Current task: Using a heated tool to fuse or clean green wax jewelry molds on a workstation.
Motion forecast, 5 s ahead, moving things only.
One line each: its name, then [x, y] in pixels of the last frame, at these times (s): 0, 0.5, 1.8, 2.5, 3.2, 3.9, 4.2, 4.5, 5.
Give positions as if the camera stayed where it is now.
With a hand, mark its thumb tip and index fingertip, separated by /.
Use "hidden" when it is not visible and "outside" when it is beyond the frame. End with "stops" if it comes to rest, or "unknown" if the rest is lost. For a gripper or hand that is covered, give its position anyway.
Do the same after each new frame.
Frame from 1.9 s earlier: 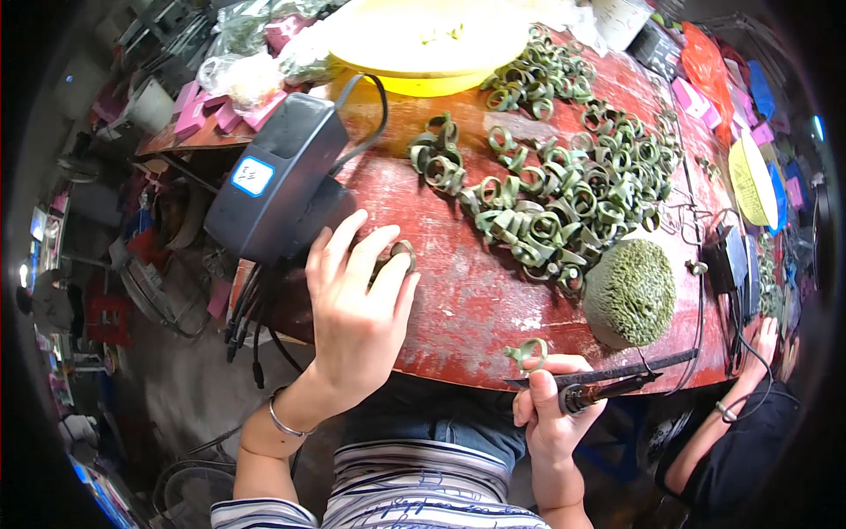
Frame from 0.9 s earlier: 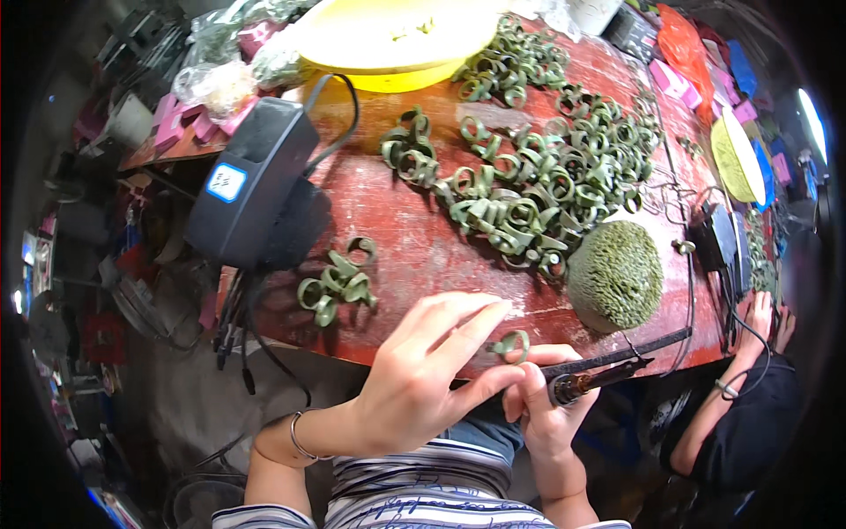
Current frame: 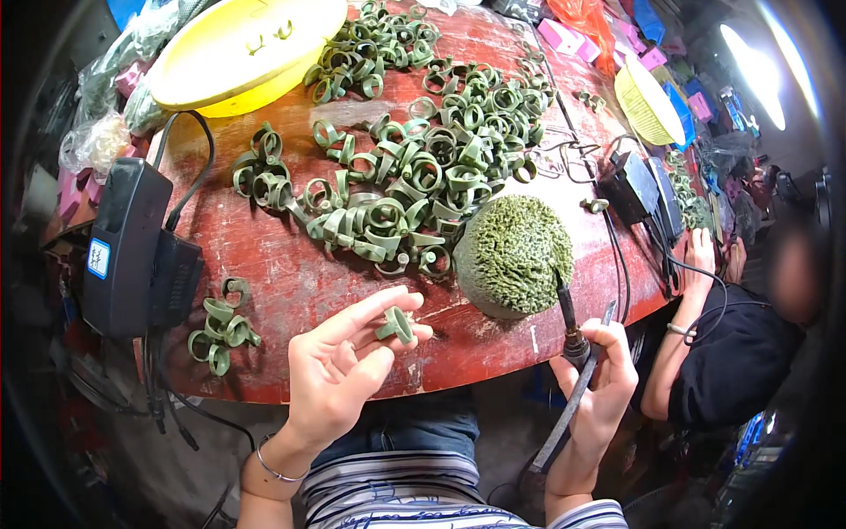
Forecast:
soldering iron: [575, 341] [555, 341] [504, 374] [506, 375] [546, 376] [555, 347] [518, 377] [501, 379] [501, 377]
flat metal scraping blade: [575, 394] [565, 400] [531, 413] [531, 412] [551, 416] [567, 403] [538, 413] [526, 413] [526, 412]
green wax ring mold: [398, 325] [406, 336] [422, 334] [422, 333] [420, 332] [411, 329] [422, 326] stops
left hand: [391, 346]/[405, 294] [425, 357]/[409, 301] [435, 357]/[415, 303] [440, 353]/[415, 300] [437, 349]/[414, 300] [419, 349]/[405, 298] [426, 348]/[412, 296] [425, 352]/[412, 294] unknown
right hand: [549, 359]/[579, 335] [528, 358]/[549, 349] [470, 405]/[506, 374] [470, 405]/[505, 378] [510, 396]/[525, 377] [527, 368]/[547, 362] [492, 403]/[511, 378] [466, 411]/[496, 381] [467, 407]/[497, 381]

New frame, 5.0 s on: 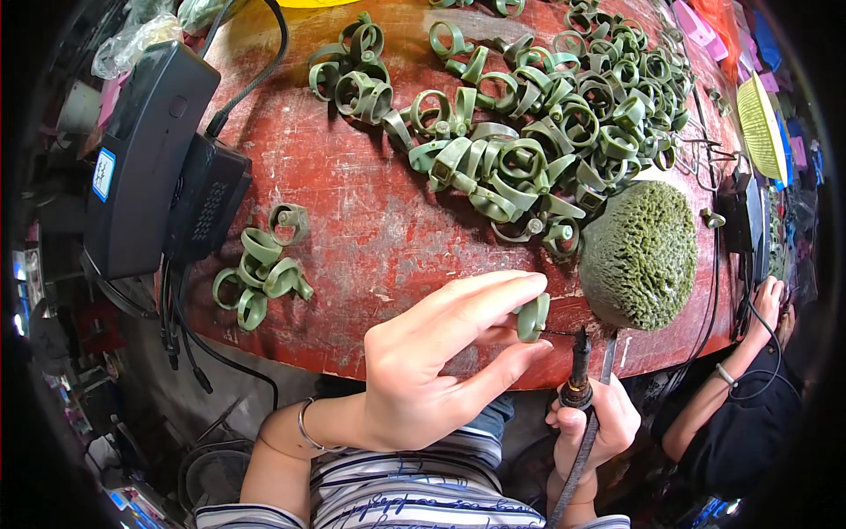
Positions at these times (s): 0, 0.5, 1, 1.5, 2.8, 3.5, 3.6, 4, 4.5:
soldering iron: [578, 385] [579, 385] [636, 372] [626, 364] [571, 389] [572, 387] [571, 389] [575, 390] [570, 385]
flat metal scraping blade: [590, 431] [591, 431] [622, 432] [616, 429] [583, 435] stops
green wax ring mold: [531, 316] [532, 317] [514, 323] [483, 339] [524, 317] [525, 314] stops
right hand: [535, 412]/[569, 385] [541, 412]/[569, 387] [602, 383]/[620, 377] [589, 380]/[613, 377] [521, 412]/[564, 386] [520, 412]/[564, 386] [521, 413]/[563, 386] [526, 415]/[563, 387] [519, 412]/[561, 383]

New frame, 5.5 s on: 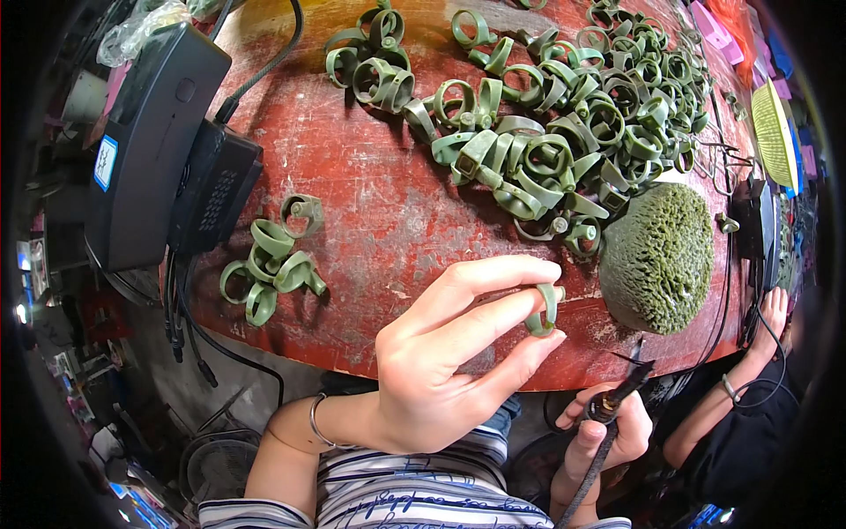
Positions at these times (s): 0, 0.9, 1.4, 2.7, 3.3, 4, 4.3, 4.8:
soldering iron: [612, 399] [640, 366] [645, 367] [566, 387] [571, 387] stops
flat metal scraping blade: [607, 443] [629, 431] [632, 431] [593, 432] stops
green wax ring mold: [543, 309] [539, 326] [539, 332] [530, 348] [540, 343] stops
left hand: [541, 340]/[550, 292] [527, 358]/[525, 323] [526, 370]/[528, 325] [521, 380]/[515, 343] [530, 373]/[515, 340] stops
right hand: [576, 424]/[588, 391] [618, 377]/[627, 379] [624, 378]/[627, 377] [538, 417]/[574, 389] [541, 419]/[577, 388] [546, 417]/[577, 388] stops

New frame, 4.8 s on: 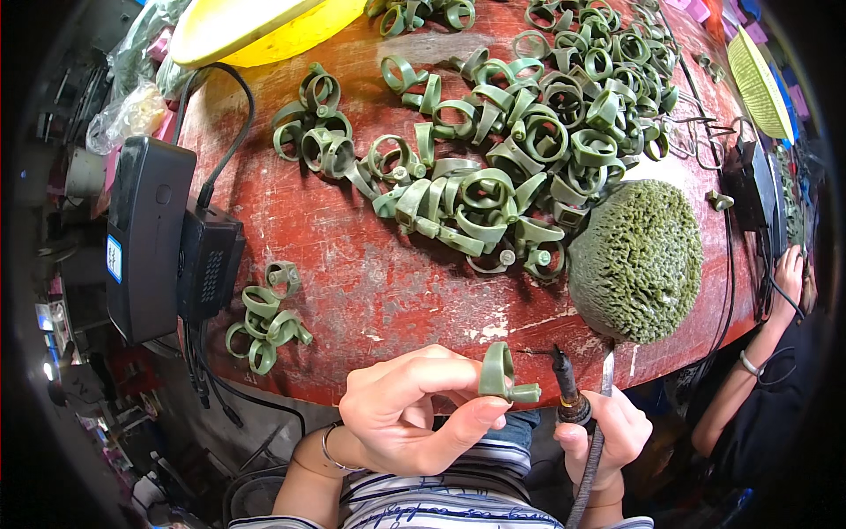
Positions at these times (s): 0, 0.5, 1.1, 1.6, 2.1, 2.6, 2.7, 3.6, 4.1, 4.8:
soldering iron: [571, 401] [569, 401] [576, 401] [596, 389] [619, 395] [552, 252] [537, 244] [634, 438] [662, 437] [633, 501]
flat metal scraping blade: [596, 442] [596, 442] [598, 441] [605, 447] [608, 456] [543, 404] [538, 390] [641, 476] [653, 446] [620, 480]
green wax ring mold: [500, 373] [499, 373] [501, 372] [495, 377] [453, 365] [349, 342] [346, 335] [313, 332] stops
green wax ring mold: hidden hidden hidden hidden hidden hidden hidden [480, 405] [491, 432] [516, 448]
right hand: [539, 433]/[577, 397] [539, 429]/[578, 396] [546, 429]/[575, 399] [576, 412]/[576, 393] [548, 403]/[580, 386] [496, 272]/[507, 232] [483, 268]/[492, 241] [575, 464]/[574, 464] [608, 442]/[587, 398] [551, 467]/[560, 450]

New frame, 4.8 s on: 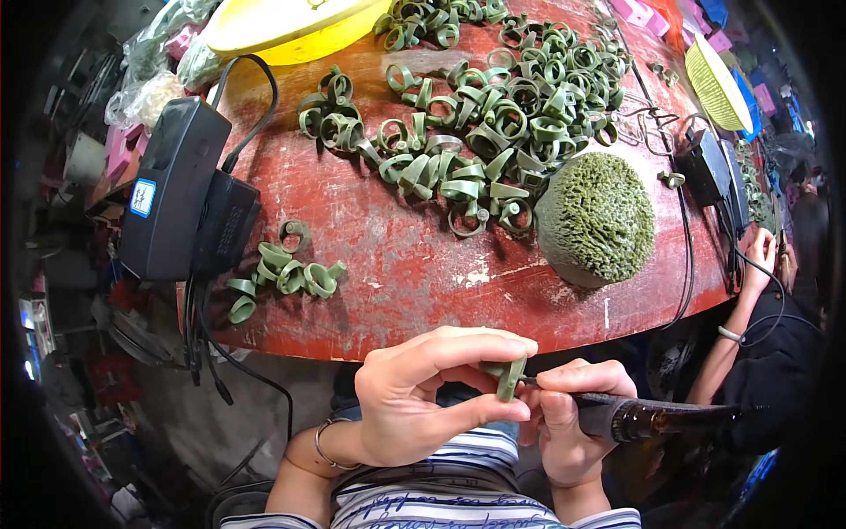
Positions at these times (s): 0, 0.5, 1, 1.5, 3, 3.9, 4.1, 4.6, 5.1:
soldering iron: [634, 419] [647, 424] [658, 380] [673, 310] [681, 307] [641, 356] stops
flat metal scraping blade: [615, 399] [632, 406] [645, 367] [695, 395] [718, 363] [697, 378] stops
green wax ring mold: [509, 377] [517, 392] [526, 407] [515, 317] [529, 309] stops
left hand: [520, 415]/[508, 343] [523, 431]/[523, 361] [526, 430]/[544, 380] [532, 341]/[524, 295] [531, 341]/[531, 279] [536, 337]/[541, 276] stops
right hand: [545, 396]/[551, 374] [572, 389]/[574, 367] [609, 360]/[584, 352] [665, 342]/[669, 324] [701, 335]/[712, 296] [662, 372]/[674, 340] stops

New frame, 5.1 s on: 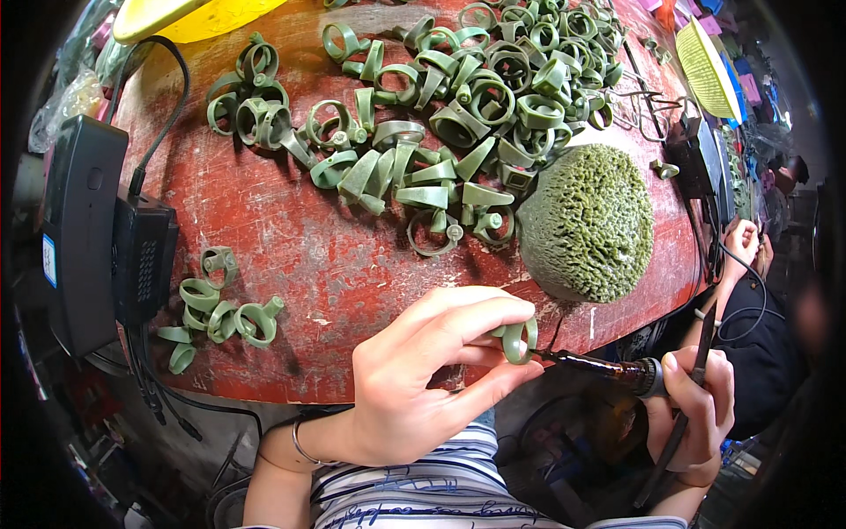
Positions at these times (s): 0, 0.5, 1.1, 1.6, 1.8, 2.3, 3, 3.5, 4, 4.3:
soldering iron: [629, 374] [629, 374] [655, 344] [624, 331] [623, 352] [570, 367] [570, 367] [621, 351] [611, 332] [611, 333]
flat metal scraping blade: [686, 403] [685, 403] [659, 395] [634, 388] [634, 389] [596, 393] [597, 395] [624, 387] stops
green wax ring mold: [518, 338] [518, 338] [507, 339] [501, 333] [502, 332] [491, 325] [492, 321] [488, 321] [460, 340] [475, 333]
right hand: [648, 386]/[666, 368] [647, 389]/[665, 369] [632, 364]/[646, 341] [600, 353]/[620, 341] [588, 377]/[613, 349] [531, 394]/[569, 353] [530, 393]/[571, 354] [596, 368]/[595, 349] [584, 353]/[603, 336] [585, 353]/[601, 339]

